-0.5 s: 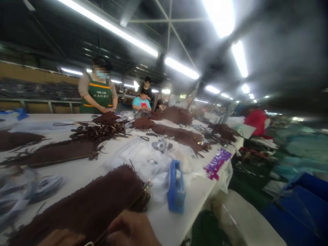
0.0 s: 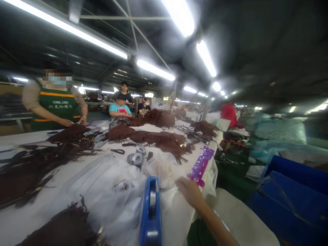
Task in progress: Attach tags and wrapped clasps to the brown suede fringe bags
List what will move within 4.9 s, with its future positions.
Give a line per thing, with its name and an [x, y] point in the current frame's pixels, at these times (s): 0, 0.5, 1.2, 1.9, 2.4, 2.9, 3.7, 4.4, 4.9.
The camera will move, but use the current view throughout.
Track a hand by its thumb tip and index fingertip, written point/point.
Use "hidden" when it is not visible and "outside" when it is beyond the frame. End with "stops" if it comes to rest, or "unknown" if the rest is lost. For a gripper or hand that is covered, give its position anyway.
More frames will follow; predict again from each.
brown suede fringe bag: [59, 231] [59, 231] [59, 231] [59, 231] [59, 231] [59, 231] [59, 231] [59, 231] outside
clear plastic bag of tags: [164, 169] [164, 164] [161, 170] [163, 179] [166, 160] [162, 161] [157, 163] stops
bunch of kraft tags with strings: hidden [165, 161] [160, 150] [160, 131] [142, 111] [116, 99] [100, 130] [8, 158] [8, 158]

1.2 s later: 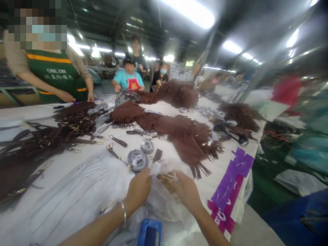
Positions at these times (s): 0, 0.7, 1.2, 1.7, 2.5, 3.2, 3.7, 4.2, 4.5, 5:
clear plastic bag of tags: [168, 191] [170, 197] [177, 178] [172, 179] [163, 180] stops
bunch of kraft tags with strings: [169, 180] [170, 167] [114, 127] [11, 74] [69, 133] hidden hidden hidden hidden hidden
left hand: [148, 177]/[152, 173] [154, 178]/[160, 168] [164, 187]/[165, 160] unknown
right hand: [174, 182]/[170, 178] [189, 170]/[188, 164] [169, 135]/[171, 131] [128, 99]/[130, 98] [112, 137]/[116, 138] unknown

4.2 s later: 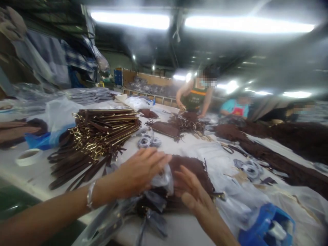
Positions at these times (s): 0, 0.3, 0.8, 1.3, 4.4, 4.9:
brown suede fringe bag: [186, 174] [186, 174] [175, 168] [179, 165] [174, 163] [174, 163]
plastic-wrapped coiled strap: [163, 178] [197, 194] [162, 203] hidden hidden hidden
kraft paper tag with string: hidden hidden hidden [251, 172] [251, 172] [257, 168]
left hand: [156, 183]/[170, 162] [164, 189]/[174, 176] [162, 175]/[161, 178] [168, 180]/[171, 185] unknown
right hand: [180, 193]/[180, 172] [197, 194]/[193, 189] [171, 200]/[167, 188] unknown

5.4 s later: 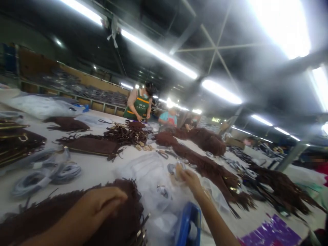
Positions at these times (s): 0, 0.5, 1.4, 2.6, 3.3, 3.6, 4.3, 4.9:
brown suede fringe bag: [77, 208] [77, 208] [77, 208] [44, 245] [38, 243] [26, 245] outside outside
kraft paper tag with string: [179, 171] [158, 165] [59, 231] [51, 237] [50, 236] [44, 238] [50, 237] [21, 238]
right hand: [180, 171]/[180, 177] [159, 169]/[159, 170] outside outside outside outside outside outside

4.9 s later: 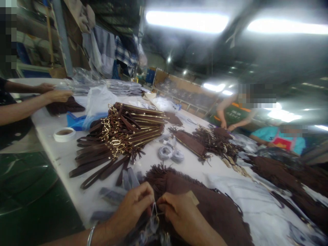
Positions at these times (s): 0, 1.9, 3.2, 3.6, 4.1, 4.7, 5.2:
brown suede fringe bag: [200, 206] [200, 206] [200, 206] [200, 206] [200, 206] [198, 201] [206, 177]
kraft paper tag with string: [192, 199] [169, 208] [166, 202] [146, 182] [146, 184] [145, 187] [167, 170]
left hand: [154, 197]/[152, 203] [155, 200]/[162, 191] [163, 206]/[161, 203] [146, 172]/[143, 159] [148, 194]/[162, 186] [183, 219]/[191, 193] [196, 169]/[197, 168]
right hand: [167, 207]/[159, 212] [175, 215]/[168, 205] [176, 201]/[176, 204] [183, 213]/[180, 197] outside/[194, 218] [214, 216]/[209, 214] [226, 176]/[224, 175]

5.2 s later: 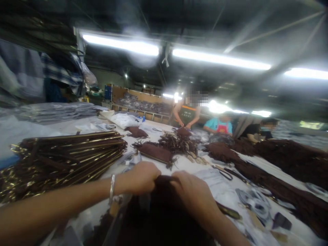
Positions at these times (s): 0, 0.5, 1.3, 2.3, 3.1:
brown suede fringe bag: [164, 190] [167, 179] [155, 154] stops
kraft paper tag with string: [114, 208] [127, 181] [139, 155] hidden hidden
brown suede fringe bag: [156, 226] [156, 226] [156, 226] outside outside
left hand: [151, 187]/[152, 185] [152, 172]/[157, 176] [149, 172]/[154, 171] outside outside
right hand: [177, 183]/[175, 182] [183, 185]/[180, 185] outside/[182, 233] outside outside

